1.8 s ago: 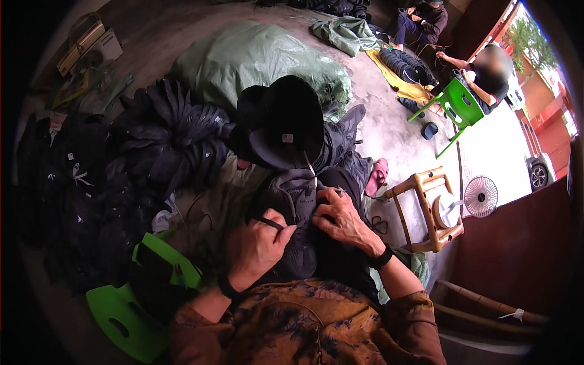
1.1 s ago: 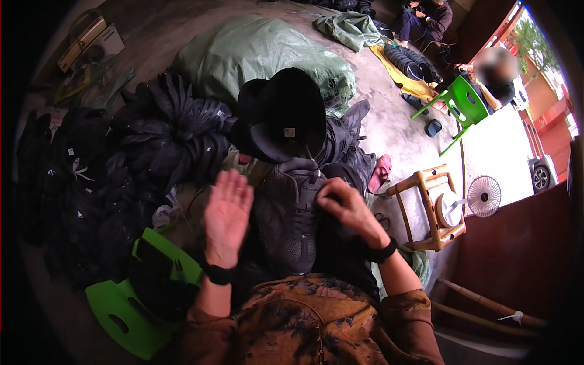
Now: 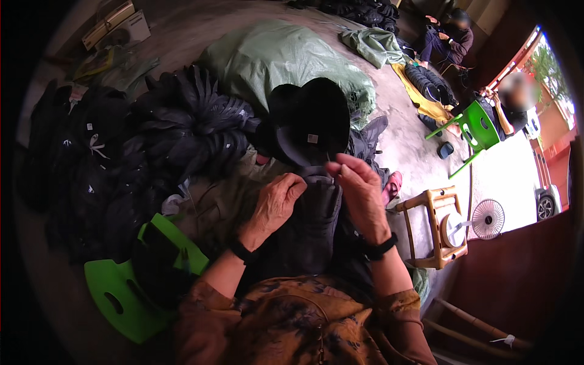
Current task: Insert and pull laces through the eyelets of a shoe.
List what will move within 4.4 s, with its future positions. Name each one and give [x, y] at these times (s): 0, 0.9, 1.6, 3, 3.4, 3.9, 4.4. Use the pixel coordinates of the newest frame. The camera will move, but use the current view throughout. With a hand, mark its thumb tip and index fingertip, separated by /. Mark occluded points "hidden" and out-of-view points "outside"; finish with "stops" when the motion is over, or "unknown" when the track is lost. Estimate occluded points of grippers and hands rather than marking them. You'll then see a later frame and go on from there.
dark flat shoelace: [319, 196] [287, 208] [318, 207] [324, 205] [321, 217] [321, 207] [324, 207]
left hand: [302, 183]/[299, 183] [45, 193]/[40, 179] [316, 210]/[317, 206] [315, 216]/[318, 200] [315, 213]/[315, 200] [273, 193]/[278, 194] [287, 216]/[299, 179]
right hand: [343, 168]/[335, 157] [332, 191]/[331, 182] [325, 196]/[327, 184] [344, 197]/[342, 190] [326, 221]/[334, 213] [417, 213]/[411, 214] [404, 217]/[403, 203]

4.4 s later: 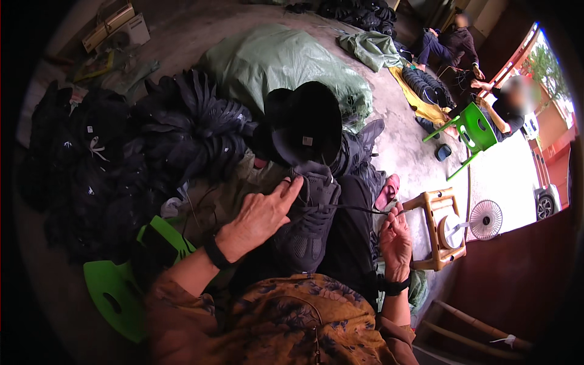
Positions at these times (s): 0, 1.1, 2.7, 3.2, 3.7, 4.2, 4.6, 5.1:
dark flat shoelace: [321, 209] [315, 219] [314, 219] [316, 217] [316, 217] [320, 217] [323, 219] [317, 214]
left hand: [284, 217]/[296, 181] [139, 158]/[142, 151] [289, 219]/[295, 215] [300, 224]/[296, 212] [291, 227]/[292, 214] [302, 218]/[299, 212] [302, 217]/[301, 212] [302, 200]/[303, 202]
right hand: [401, 219]/[400, 205] [457, 238]/[456, 234] [335, 214]/[336, 212] [372, 203]/[367, 209] [398, 200]/[390, 199] [417, 195]/[412, 192] [382, 202]/[379, 204] [386, 201]/[378, 200]

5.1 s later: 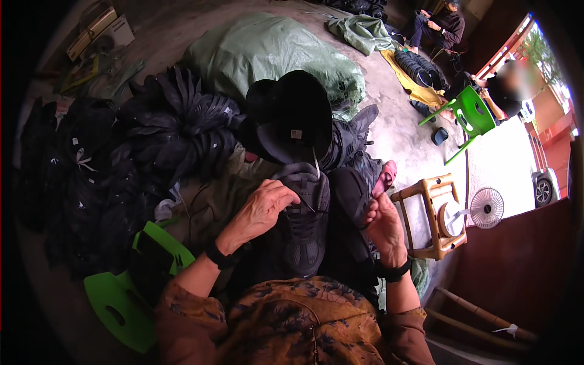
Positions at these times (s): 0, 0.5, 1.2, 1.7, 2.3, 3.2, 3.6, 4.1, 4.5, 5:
dark flat shoelace: [310, 213] [307, 213] [307, 213] [307, 216] [318, 214] [322, 215] [318, 207] [346, 190] [368, 196] [322, 213]
left hand: [293, 199]/[295, 201] [123, 163]/[126, 152] [263, 196]/[263, 193] [278, 209]/[278, 204] [294, 214]/[295, 212] [300, 217]/[302, 205] [312, 218]/[315, 205] [324, 223]/[323, 219] [329, 227]/[328, 206] [292, 210]/[286, 211]
right hand: [384, 195]/[376, 194] [363, 195]/[363, 188] [333, 210]/[334, 211] [329, 214]/[331, 213] [330, 214]/[331, 210] [347, 183]/[340, 185] [327, 205]/[329, 201] [402, 145]/[393, 149] [527, 121]/[523, 118] [379, 183]/[375, 188]

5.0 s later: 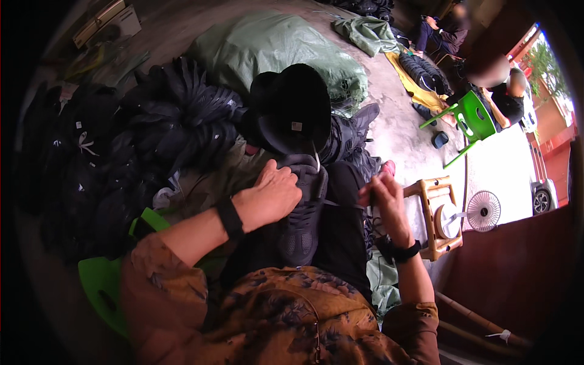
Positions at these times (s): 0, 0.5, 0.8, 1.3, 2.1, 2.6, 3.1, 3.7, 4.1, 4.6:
dark gray shoe upper: [299, 214] [293, 221] [297, 220] [302, 214] [304, 212] [301, 209] [292, 197] [292, 197] [296, 204] [300, 213]
dark flat shoelace: [319, 203] [300, 207] [324, 194] [325, 193] [323, 192] [319, 192] [326, 189] [309, 199] [311, 201] [316, 205]
left hand: [290, 200]/[284, 200] [310, 199]/[311, 190] [283, 204]/[301, 191] [293, 190]/[303, 180] [292, 198]/[295, 195] [285, 206]/[289, 198] [360, 237]/[371, 199] [152, 141]/[155, 136] [401, 155]/[418, 125] [312, 184]/[318, 181]
right hand: [376, 178]/[373, 182] [309, 194]/[303, 197] [496, 140]/[495, 136] unknown

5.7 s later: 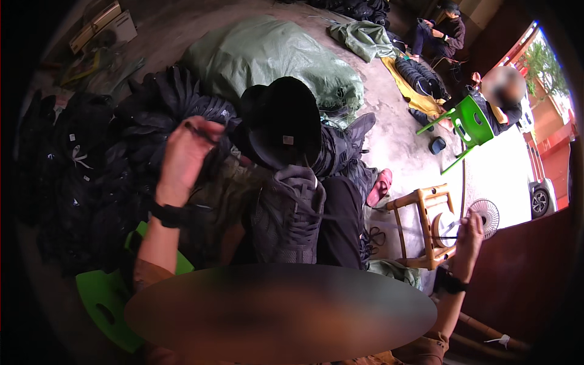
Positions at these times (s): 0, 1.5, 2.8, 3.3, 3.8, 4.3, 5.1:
dark gray shoe upper: [290, 219] [293, 225] [297, 224] [302, 219] [300, 231] [292, 233] [291, 232]
dark flat shoelace: [306, 217] [301, 225] [330, 220] [333, 194] [321, 214] [316, 221] [300, 219]
left hand: [193, 125]/[202, 124] [281, 213]/[281, 208] [289, 231]/[290, 219] [293, 230]/[293, 220] [307, 224]/[311, 216] [312, 222]/[303, 225] [276, 223]/[280, 214]
right hand: [472, 215]/[469, 210] [321, 216]/[324, 217] [356, 172]/[349, 179] [460, 174]/[457, 177] [341, 202]/[336, 198] [340, 201]/[335, 206] [334, 208]/[329, 196]

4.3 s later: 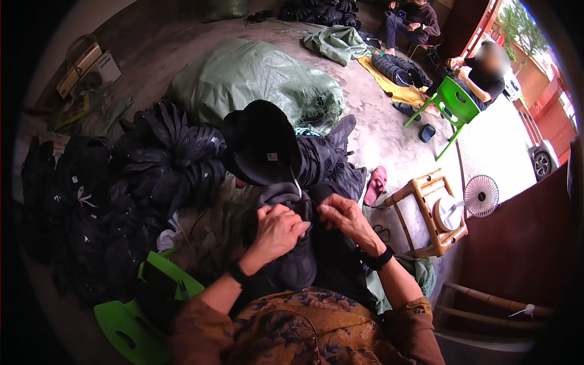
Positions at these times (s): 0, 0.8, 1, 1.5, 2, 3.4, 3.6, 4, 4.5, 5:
dark flat shoelace: [308, 226] [292, 226] [279, 229] [310, 200] [305, 217] [353, 224] [298, 222] [296, 213] [285, 218] [293, 224]
left hand: [304, 228]/[297, 232] [271, 234]/[273, 225] [271, 232]/[270, 223] [278, 235]/[281, 219] [281, 231]/[282, 220] [333, 225]/[346, 206] [256, 159]/[259, 142] [148, 190]/[151, 182] [128, 191]/[133, 179] [198, 242]/[203, 241]
right hand: [327, 204]/[323, 209] [322, 211]/[315, 201] [286, 228]/[284, 223] [392, 146]/[385, 137] [502, 113]/[488, 105] [535, 89]/[500, 63] [508, 111]/[481, 106] [401, 175]/[397, 175] [321, 236]/[314, 236] [314, 212]/[317, 216]

